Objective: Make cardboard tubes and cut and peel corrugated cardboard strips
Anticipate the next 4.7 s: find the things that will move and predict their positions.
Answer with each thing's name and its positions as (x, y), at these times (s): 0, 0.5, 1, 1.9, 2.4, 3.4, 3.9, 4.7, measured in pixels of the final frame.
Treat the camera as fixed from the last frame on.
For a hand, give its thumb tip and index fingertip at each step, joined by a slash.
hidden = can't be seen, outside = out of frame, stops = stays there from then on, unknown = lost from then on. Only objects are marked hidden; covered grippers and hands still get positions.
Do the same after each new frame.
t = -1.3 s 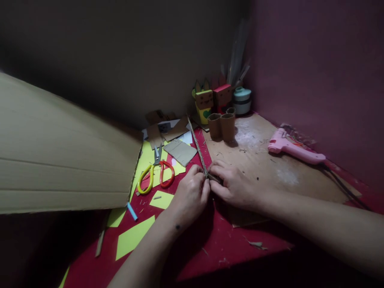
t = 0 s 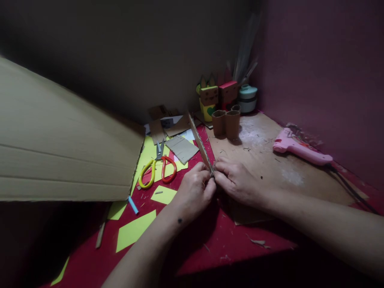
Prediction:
corrugated cardboard strip: (202, 148) (201, 150) (200, 151) (201, 153) (199, 156) (203, 149) (200, 141) (205, 145)
left hand: (213, 178)/(211, 190) (208, 177)/(206, 185) (209, 177)/(207, 185) (209, 180)/(209, 187) (206, 181)/(206, 188) (224, 188)/(210, 177) (210, 172)/(212, 159) (211, 169)/(215, 165)
right hand: (216, 173)/(216, 182) (213, 175)/(219, 184) (212, 176)/(218, 184) (215, 175)/(218, 185) (214, 176)/(217, 185) (217, 171)/(222, 175) (212, 167)/(215, 162) (209, 170)/(202, 153)

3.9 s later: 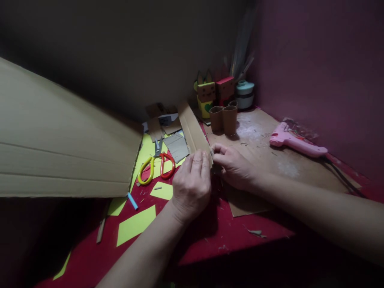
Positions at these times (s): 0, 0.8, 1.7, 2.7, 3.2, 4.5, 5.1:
corrugated cardboard strip: (196, 136) (201, 140) (196, 140) (197, 141) (196, 142) (196, 144) (193, 145)
left hand: (206, 166)/(209, 153) (207, 163)/(211, 160) (204, 160)/(209, 156) (203, 166)/(206, 166) stops
right hand: (208, 162)/(212, 156) (206, 164)/(198, 148) (208, 166)/(194, 145) (206, 167)/(199, 150) (209, 169)/(203, 153) (208, 171)/(207, 157) (208, 173)/(206, 160)

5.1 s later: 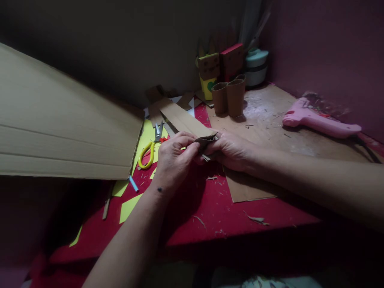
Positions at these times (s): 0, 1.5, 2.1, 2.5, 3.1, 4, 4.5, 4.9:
left hand: (198, 143)/(204, 149) (200, 140)/(205, 144) (198, 140)/(201, 146) (210, 150)/(205, 124) (204, 141)/(209, 139) (201, 140)/(205, 139) (201, 137)/(203, 137) (202, 138)/(206, 140)

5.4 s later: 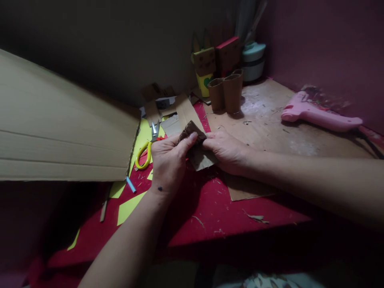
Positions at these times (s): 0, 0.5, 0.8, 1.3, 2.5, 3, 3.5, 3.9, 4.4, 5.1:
corrugated cardboard strip: (191, 126) (190, 126) (191, 126) (191, 123) (187, 122) (189, 127) (192, 117) (189, 123) (185, 128) (186, 116)
left hand: (198, 135)/(200, 141) (198, 135)/(202, 143) (192, 130)/(196, 133) (207, 148)/(205, 132) (199, 148)/(206, 129) (196, 149)/(203, 132) (197, 151)/(207, 129) (190, 144)/(192, 129) (180, 139)/(185, 135) (195, 141)/(199, 124)
right hand: (197, 150)/(194, 145) (196, 150)/(190, 142) (194, 154)/(185, 145) (198, 144)/(193, 133) (193, 145)/(188, 135) (190, 148)/(185, 137) (189, 142)/(185, 128) (187, 144)/(189, 136) (190, 152)/(185, 146) (189, 140)/(186, 138)

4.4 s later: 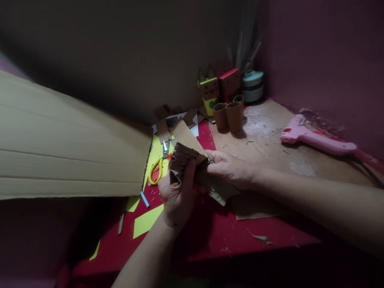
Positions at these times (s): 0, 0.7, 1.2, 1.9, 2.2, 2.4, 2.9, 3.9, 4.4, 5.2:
corrugated cardboard strip: (195, 154) (196, 145) (194, 151) (196, 154) (199, 158) (200, 158) (199, 158) (201, 157) (198, 158) (201, 158)
left hand: (191, 164)/(195, 160) (204, 166)/(207, 153) (197, 166)/(201, 154) (200, 168)/(204, 155) (198, 166)/(202, 154) (199, 168)/(203, 156) (198, 161)/(202, 155) (198, 163)/(204, 161) (185, 159)/(194, 168) (202, 168)/(207, 154)
right hand: (200, 176)/(196, 170) (199, 164)/(196, 163) (198, 163)/(194, 167) (202, 164)/(194, 164) (201, 163)/(193, 165) (200, 162)/(198, 165) (199, 164)/(194, 159) (202, 174)/(194, 165) (203, 177)/(189, 167) (208, 156)/(202, 166)

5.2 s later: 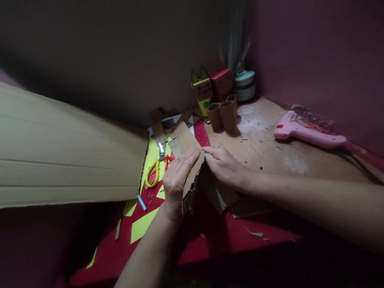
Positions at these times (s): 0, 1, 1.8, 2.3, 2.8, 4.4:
left hand: (197, 168)/(201, 154) (195, 168)/(198, 158) (193, 167)/(197, 159) (199, 167)/(201, 155) (194, 168)/(200, 156) (183, 166)/(190, 166)
right hand: (202, 156)/(197, 165) (196, 168)/(185, 155) (197, 167)/(188, 158) (203, 142)/(189, 152) (205, 175)/(188, 160) (207, 186)/(192, 182)

